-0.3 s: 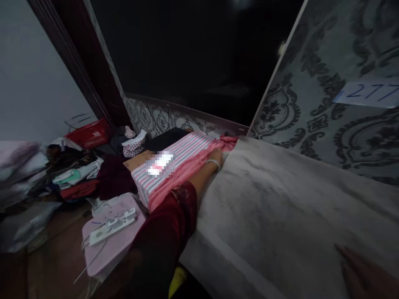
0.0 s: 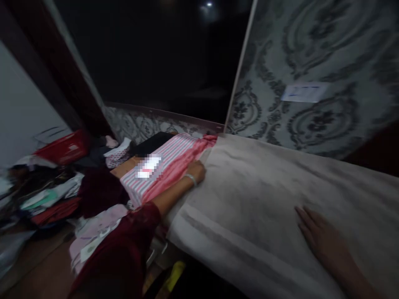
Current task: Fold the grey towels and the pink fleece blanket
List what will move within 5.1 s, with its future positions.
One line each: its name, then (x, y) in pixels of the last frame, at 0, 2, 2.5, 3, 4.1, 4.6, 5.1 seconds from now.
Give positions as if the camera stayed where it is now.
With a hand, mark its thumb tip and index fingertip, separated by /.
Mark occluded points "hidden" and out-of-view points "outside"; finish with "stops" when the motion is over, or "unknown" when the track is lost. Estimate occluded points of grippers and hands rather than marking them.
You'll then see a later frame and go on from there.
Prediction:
grey towel: (274, 212) (278, 190) (291, 190) (282, 189) (291, 193) (283, 190) (274, 188)
left hand: (203, 170)/(201, 172) (371, 202)/(360, 200) (387, 204)/(374, 199) outside outside (390, 231)/(388, 218) (377, 228)/(368, 208)
right hand: (300, 225)/(296, 205) outside unknown

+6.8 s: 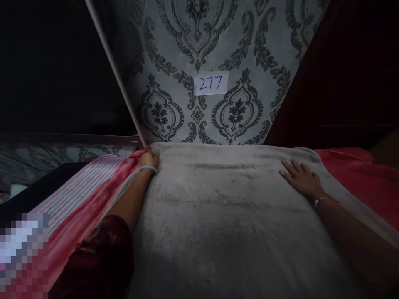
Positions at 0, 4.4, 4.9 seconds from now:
grey towel: (228, 216) (234, 266) (202, 222)
left hand: (157, 155)/(150, 153) (104, 237)/(115, 212) unknown
right hand: (281, 170)/(282, 162) outside outside

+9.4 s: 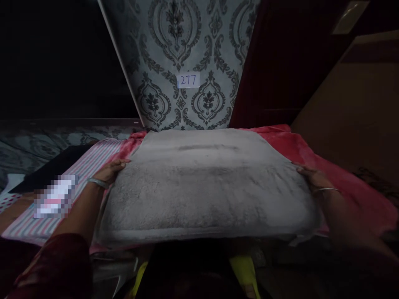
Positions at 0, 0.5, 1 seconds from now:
grey towel: (206, 179) (198, 182) (194, 182)

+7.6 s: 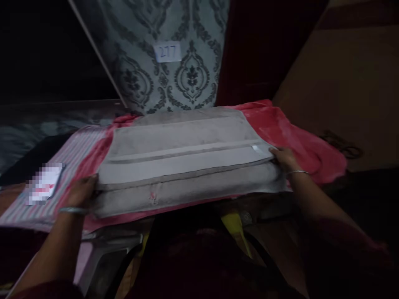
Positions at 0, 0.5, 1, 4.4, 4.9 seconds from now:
grey towel: (179, 155) (190, 158) (188, 159) (185, 157) (182, 158)

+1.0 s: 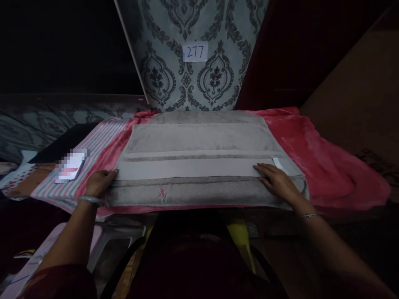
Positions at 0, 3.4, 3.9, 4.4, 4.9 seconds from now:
left hand: (119, 171)/(113, 179) (134, 126)/(131, 126) (182, 141)/(183, 134) unknown
right hand: (258, 176)/(252, 167) (255, 130)/(258, 127) (210, 136)/(208, 130) (248, 126)/(252, 124) (200, 142)/(196, 136)

